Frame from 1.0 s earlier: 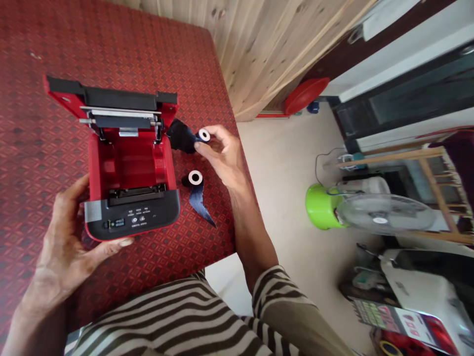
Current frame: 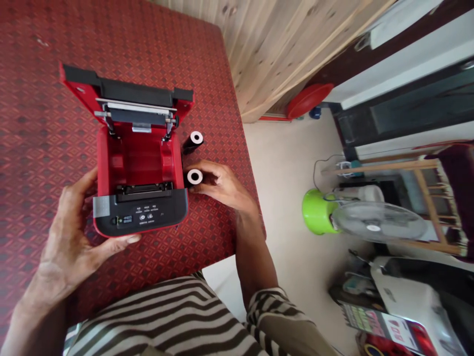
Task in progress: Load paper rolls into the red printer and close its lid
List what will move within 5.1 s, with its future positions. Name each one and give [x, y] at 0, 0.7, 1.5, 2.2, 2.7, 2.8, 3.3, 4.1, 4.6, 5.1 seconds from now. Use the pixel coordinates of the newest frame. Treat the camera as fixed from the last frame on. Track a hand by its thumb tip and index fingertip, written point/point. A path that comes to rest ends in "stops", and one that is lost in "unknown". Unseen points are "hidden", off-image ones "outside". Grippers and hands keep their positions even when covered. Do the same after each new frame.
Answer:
red and black printer with hinged lid: [141, 174] [136, 168] [124, 168] [118, 169] [119, 170] [119, 169] [123, 169] [132, 172] [133, 172] [125, 171]
black paper roll with white end: [193, 178] [148, 177] [156, 178] [146, 165] [136, 159] [137, 161] [140, 161] [135, 164] [135, 164] [139, 161]
left hand: [137, 230]/[99, 165] [133, 231]/[102, 177] [85, 222]/[85, 220] [108, 233]/[108, 222] [109, 222]/[103, 210] stops
right hand: [190, 190]/[185, 177] [143, 193]/[136, 169] [137, 218]/[148, 177] [147, 177]/[141, 161] [143, 164]/[139, 166] [144, 165]/[139, 168] [140, 158]/[137, 162] [196, 176]/[187, 175] [169, 172]/[158, 166] [148, 159]/[142, 161]

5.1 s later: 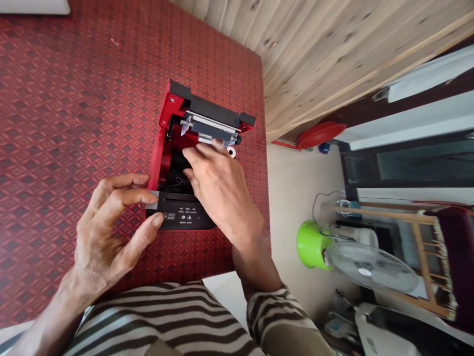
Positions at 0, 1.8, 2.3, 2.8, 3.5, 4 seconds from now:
left hand: [155, 212]/[153, 201] [156, 209]/[152, 201] [155, 214]/[157, 211] [152, 212]/[157, 207] [147, 214]/[147, 195] [158, 215]/[151, 181]

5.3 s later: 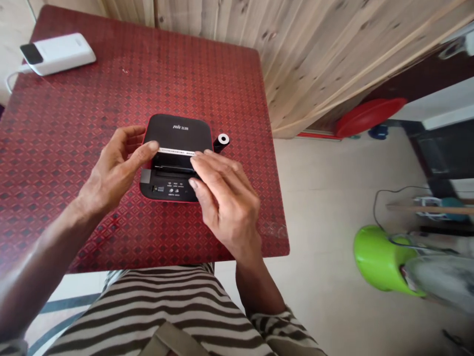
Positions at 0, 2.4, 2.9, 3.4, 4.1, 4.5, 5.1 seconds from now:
black paper roll with white end: [179, 153] [179, 153] [179, 153] [174, 150] [175, 149] [256, 130] [217, 160]
left hand: [158, 148]/[148, 131] [154, 170]/[155, 148] [150, 170]/[153, 149] [137, 169]/[144, 162] [139, 171]/[145, 162] [139, 171]/[143, 161] [140, 166]/[140, 158]
right hand: [190, 182]/[179, 167] [213, 193]/[194, 228] unknown

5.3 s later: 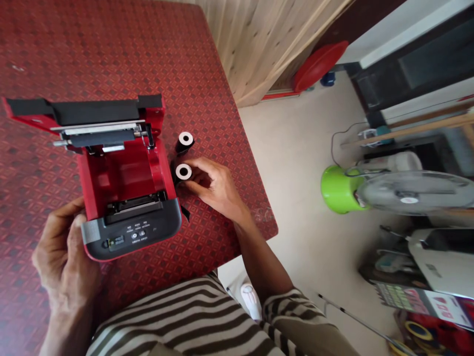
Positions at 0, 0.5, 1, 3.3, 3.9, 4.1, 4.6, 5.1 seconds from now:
black paper roll with white end: [184, 142] [184, 141] [205, 235] [130, 182] stops
left hand: [86, 212]/[87, 199] [86, 213]/[88, 200] [84, 223]/[90, 207] [46, 135]/[56, 130] [104, 205]/[100, 165] [107, 206]/[99, 163] [74, 230]/[83, 195] [92, 231]/[91, 200]
right hand: [185, 182]/[179, 168] [185, 153]/[179, 133] [182, 242]/[183, 194] [143, 227]/[135, 225] [148, 224]/[138, 226] [147, 220]/[138, 224] [189, 208]/[180, 197] [182, 206]/[169, 202]

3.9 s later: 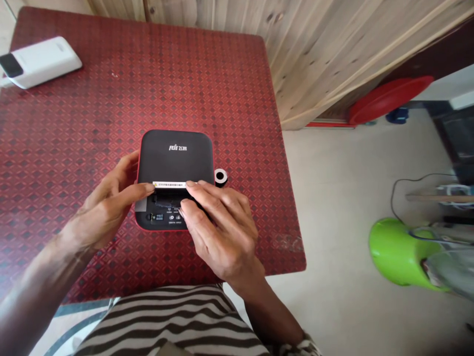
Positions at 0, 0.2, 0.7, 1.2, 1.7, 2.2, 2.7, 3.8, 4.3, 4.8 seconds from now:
left hand: [159, 181]/[158, 150] [161, 183]/[158, 149] [130, 195]/[138, 171] [140, 201]/[143, 177] [144, 198]/[146, 169] [146, 198]/[147, 170] [141, 200]/[144, 175] stops
right hand: [188, 207]/[179, 207] [187, 204]/[180, 205] [226, 204]/[224, 190] [218, 201]/[210, 193] [221, 197]/[214, 191] [227, 198]/[219, 193] [170, 182]/[162, 180] [168, 162]/[160, 160] [164, 177]/[166, 173] [163, 180]/[164, 178]

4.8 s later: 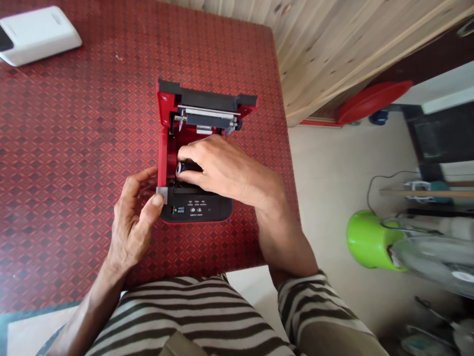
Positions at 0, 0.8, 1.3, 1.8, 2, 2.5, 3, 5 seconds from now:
black paper roll with white end: [190, 168] [186, 165] [187, 165] [186, 170] [186, 173] [284, 148] [280, 126] [234, 148]
black paper roll with white end: [238, 169] [238, 169] [238, 169] [238, 169] [238, 169] [238, 169] [238, 169] [252, 201]
right hand: [178, 173]/[178, 171] [186, 166]/[181, 166] [188, 158]/[180, 163] unknown

